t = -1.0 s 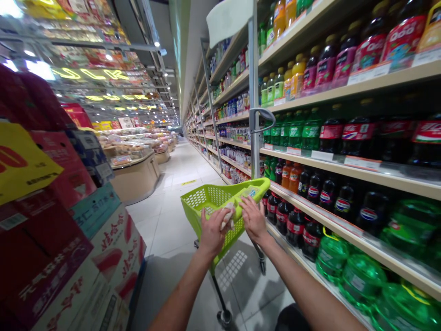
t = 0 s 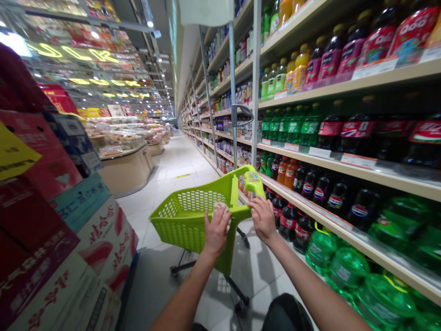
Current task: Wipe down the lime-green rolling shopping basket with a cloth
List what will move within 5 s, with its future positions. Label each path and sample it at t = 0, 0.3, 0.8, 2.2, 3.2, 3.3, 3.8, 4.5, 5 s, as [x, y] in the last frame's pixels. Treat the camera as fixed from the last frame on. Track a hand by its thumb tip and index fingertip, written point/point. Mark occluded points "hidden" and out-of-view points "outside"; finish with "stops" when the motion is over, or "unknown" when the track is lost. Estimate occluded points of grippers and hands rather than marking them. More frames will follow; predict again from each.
lime-green rolling shopping basket: [203, 216] [210, 219] [213, 217] [220, 218] [220, 215] [220, 216] [218, 216] [214, 213] [214, 215]
small whitish cloth: [221, 211] [201, 218] [205, 217] [183, 223] [198, 222] [200, 222] [214, 218] [274, 192] [268, 199]
left hand: [220, 223]/[226, 214] [203, 226]/[209, 213] [205, 225]/[210, 214] [193, 230]/[199, 219] unknown
right hand: [254, 210]/[247, 205] [251, 209]/[246, 204] [247, 213]/[242, 207] [262, 211]/[254, 204] [265, 212]/[255, 199] [265, 212]/[255, 199] [259, 219]/[250, 206] [276, 206]/[268, 192] [272, 218]/[261, 207]

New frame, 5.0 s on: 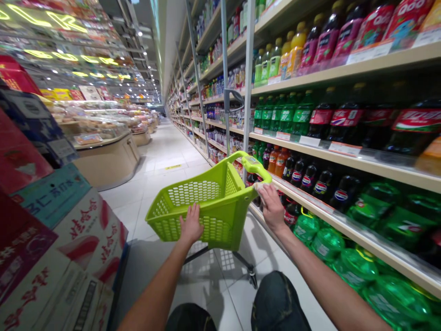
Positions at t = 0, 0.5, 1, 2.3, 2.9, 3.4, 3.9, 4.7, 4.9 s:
lime-green rolling shopping basket: [205, 204] [207, 204] [207, 204] [211, 203] [210, 204] [210, 203] [211, 205] stops
small whitish cloth: [259, 187] [272, 183] [268, 182] [244, 222] [250, 199] [271, 179] [241, 188] [216, 220] [208, 203]
left hand: [199, 226]/[199, 205] [201, 226]/[202, 206] [203, 227]/[202, 206] [208, 226]/[207, 204] [208, 228]/[207, 205] [208, 228]/[207, 206] [208, 230]/[209, 207] [184, 237]/[184, 214] [184, 238]/[184, 215]
right hand: [263, 205]/[253, 194] [269, 202]/[261, 190] [269, 201]/[262, 189] [249, 226]/[239, 223] [256, 214]/[247, 207] [270, 200]/[262, 189] [243, 211]/[234, 203] [219, 229]/[210, 227] [213, 219]/[203, 215]

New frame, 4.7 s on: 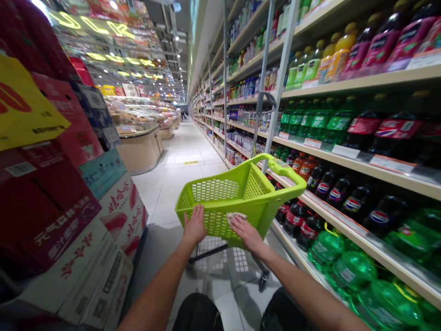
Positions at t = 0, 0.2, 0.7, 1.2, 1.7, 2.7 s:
small whitish cloth: [235, 217] [229, 199] [221, 209] [198, 215] [215, 231] [231, 215]
left hand: [203, 228]/[204, 206] [203, 229]/[205, 207] [195, 234]/[197, 212] [182, 238]/[189, 216] [189, 228]/[196, 213] [208, 226]/[211, 207]
right hand: [237, 227]/[228, 223] [232, 215]/[223, 210] [224, 227]/[216, 223] [199, 231]/[193, 228] [213, 236]/[206, 234] [234, 228]/[226, 225]

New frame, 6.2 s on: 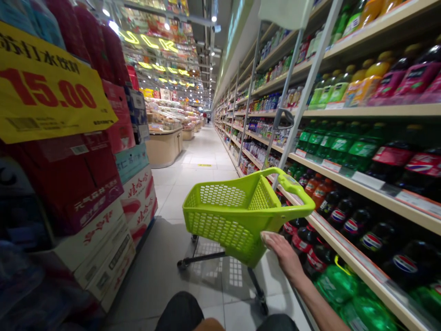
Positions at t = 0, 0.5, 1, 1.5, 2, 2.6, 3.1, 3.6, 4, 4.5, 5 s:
small whitish cloth: [265, 236] [271, 233] [265, 222] [251, 204] [235, 213] [211, 235] [206, 218] [202, 231] [196, 212] [216, 233] [233, 239]
right hand: [283, 241]/[270, 233] [284, 243]/[271, 234] [273, 235]/[263, 226] [256, 225]/[248, 218] [239, 226]/[231, 221] [208, 240]/[204, 237] [211, 223]/[205, 214] [204, 244]/[199, 229] [194, 228]/[190, 224] [214, 242]/[209, 238] [235, 248]/[227, 241]

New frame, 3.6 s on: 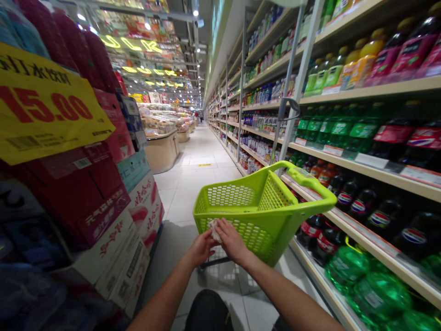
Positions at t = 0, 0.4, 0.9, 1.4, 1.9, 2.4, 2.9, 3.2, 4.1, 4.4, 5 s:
small whitish cloth: [216, 229] [207, 211] [229, 229] [246, 233] [264, 217] [301, 210] [304, 196] [321, 188] [274, 202] [281, 195] [265, 200]
left hand: [214, 229]/[218, 233] [192, 224]/[193, 219] [205, 228]/[210, 212] [224, 232]/[230, 213] [235, 232]/[241, 213] [239, 233]/[243, 212] [240, 233]/[243, 211] [240, 233]/[243, 211] [232, 232]/[232, 210] [228, 232]/[228, 210] [227, 232]/[226, 211]
right hand: [220, 241]/[212, 227] [207, 226]/[203, 224] [229, 238]/[223, 235] [250, 241]/[242, 236] [272, 237]/[262, 229] [309, 233]/[298, 218] [310, 212]/[299, 198] [316, 205]/[306, 191] [284, 218]/[272, 205] [282, 215]/[271, 200] [269, 215]/[257, 204]

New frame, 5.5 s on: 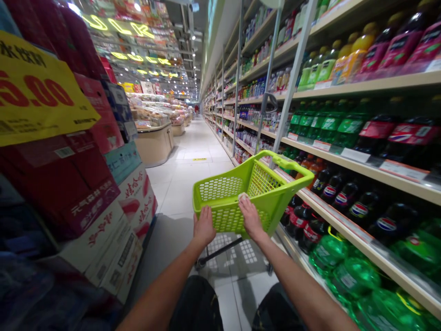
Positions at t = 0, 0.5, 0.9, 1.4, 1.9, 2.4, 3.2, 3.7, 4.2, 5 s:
lime-green rolling shopping basket: [245, 195] [246, 193] [248, 192] [249, 196] [255, 200] [253, 205] [238, 198] [242, 197] [245, 197] [247, 195]
small whitish cloth: [243, 197] [235, 203] [237, 208] [244, 220] [254, 229] [256, 230] [238, 225] [242, 226] [241, 230] [259, 227]
left hand: [210, 228]/[209, 208] [210, 233]/[211, 213] [222, 236]/[225, 217] [222, 235]/[228, 218] [229, 236]/[234, 223] [241, 247]/[245, 230] [219, 243]/[227, 228] [217, 240]/[227, 225] [217, 240]/[224, 222] [235, 253]/[244, 235]
right hand: [250, 212]/[239, 202] [244, 217]/[233, 208] [243, 223]/[232, 215] [250, 239]/[237, 226] [260, 246]/[248, 232] [266, 245]/[257, 230] [244, 237]/[236, 225] [243, 243]/[234, 230] [244, 252]/[236, 241] [264, 251]/[257, 238]

